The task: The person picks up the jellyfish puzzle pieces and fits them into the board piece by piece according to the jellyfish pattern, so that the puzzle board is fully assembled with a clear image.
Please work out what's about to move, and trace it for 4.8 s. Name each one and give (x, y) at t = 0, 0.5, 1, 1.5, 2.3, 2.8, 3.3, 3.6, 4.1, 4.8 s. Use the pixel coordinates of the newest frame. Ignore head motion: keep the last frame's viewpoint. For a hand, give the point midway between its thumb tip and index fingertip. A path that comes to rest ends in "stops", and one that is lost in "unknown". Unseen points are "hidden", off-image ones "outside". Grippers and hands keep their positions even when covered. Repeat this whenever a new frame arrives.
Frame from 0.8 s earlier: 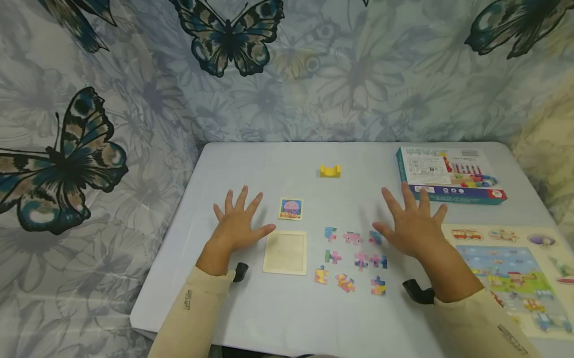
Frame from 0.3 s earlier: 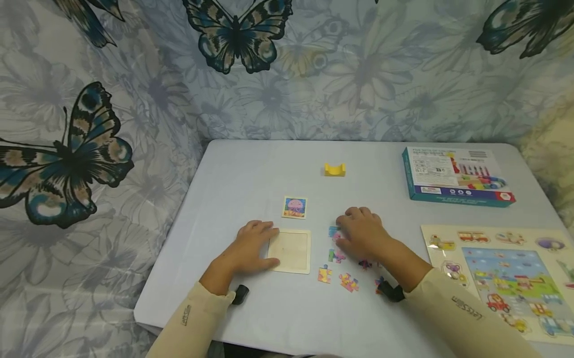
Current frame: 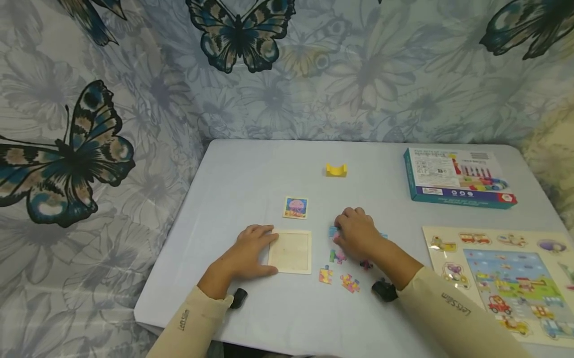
blue corner puzzle piece with pink patch: (334, 232) (308, 230) (279, 237) stops
pink jellyfish face puzzle piece: (358, 238) (358, 238) (358, 238) (358, 238) (358, 238) (305, 236) (289, 237) stops
right hand: (342, 233) (317, 229) (290, 239) (289, 235) (366, 238) (316, 235) (297, 236) (297, 235) (302, 234) (389, 242)

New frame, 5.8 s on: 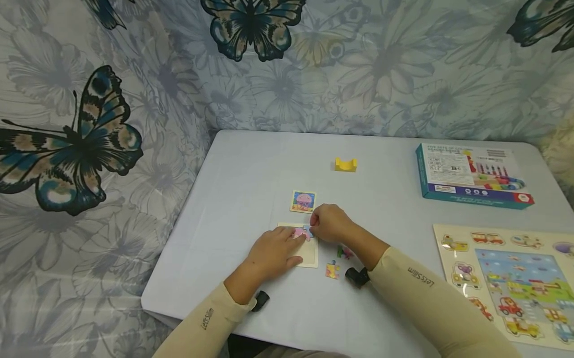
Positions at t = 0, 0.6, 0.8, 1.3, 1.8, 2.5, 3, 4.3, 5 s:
green and pink puzzle piece: (344, 253) (344, 253) (344, 253) (343, 252) (292, 241) (286, 242) stops
left hand: (312, 249) (311, 250) (312, 251) (298, 250) (290, 251) (290, 253) stops
right hand: (320, 230) (319, 228) (324, 229) (354, 254) (305, 243) (295, 239) (296, 239) (377, 257) (366, 250)

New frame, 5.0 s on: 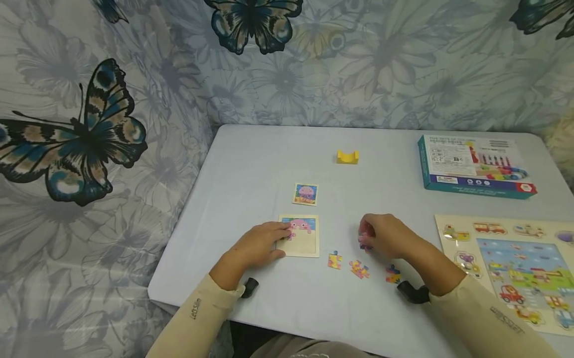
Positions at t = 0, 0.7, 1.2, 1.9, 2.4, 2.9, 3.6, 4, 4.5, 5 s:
pink center puzzle piece: (365, 242) (295, 233) stops
blue, green and pink puzzle piece: (396, 249) (396, 249) (396, 249) (396, 249) (390, 248) (310, 232) stops
yellow and pink corner puzzle piece: (335, 261) (335, 261) (335, 261) (335, 261) (335, 261) (335, 261) (335, 261) (335, 261) (323, 254) (285, 243)
right hand: (367, 241) (303, 231) (304, 229) (377, 240) (393, 249) (321, 234) (317, 231) (327, 245) (328, 252) (293, 238)

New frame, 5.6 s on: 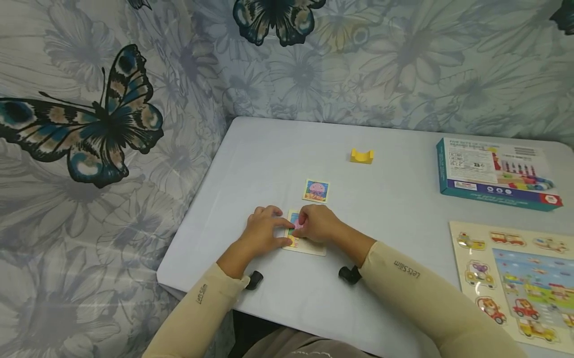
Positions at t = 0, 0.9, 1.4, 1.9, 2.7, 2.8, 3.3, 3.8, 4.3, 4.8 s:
orange and pink puzzle piece: (368, 271) (368, 271) (352, 255) (306, 239) stops
left hand: (301, 235) (303, 238) (298, 254) (298, 253) (304, 250) stops
right hand: (305, 233) (368, 265) (362, 258) (314, 238) (308, 235) (308, 235) (319, 235) (320, 236) (326, 240) (404, 283)

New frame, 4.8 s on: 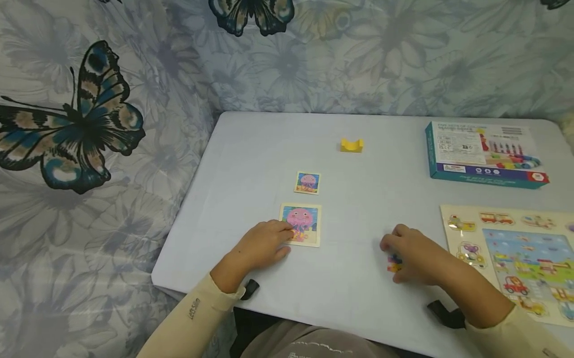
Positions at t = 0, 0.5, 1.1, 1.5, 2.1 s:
yellow and blue corner puzzle piece: (395, 264) (386, 263) (308, 236) (308, 237) hidden
right hand: (395, 270) (388, 267) (315, 240) (316, 241) unknown

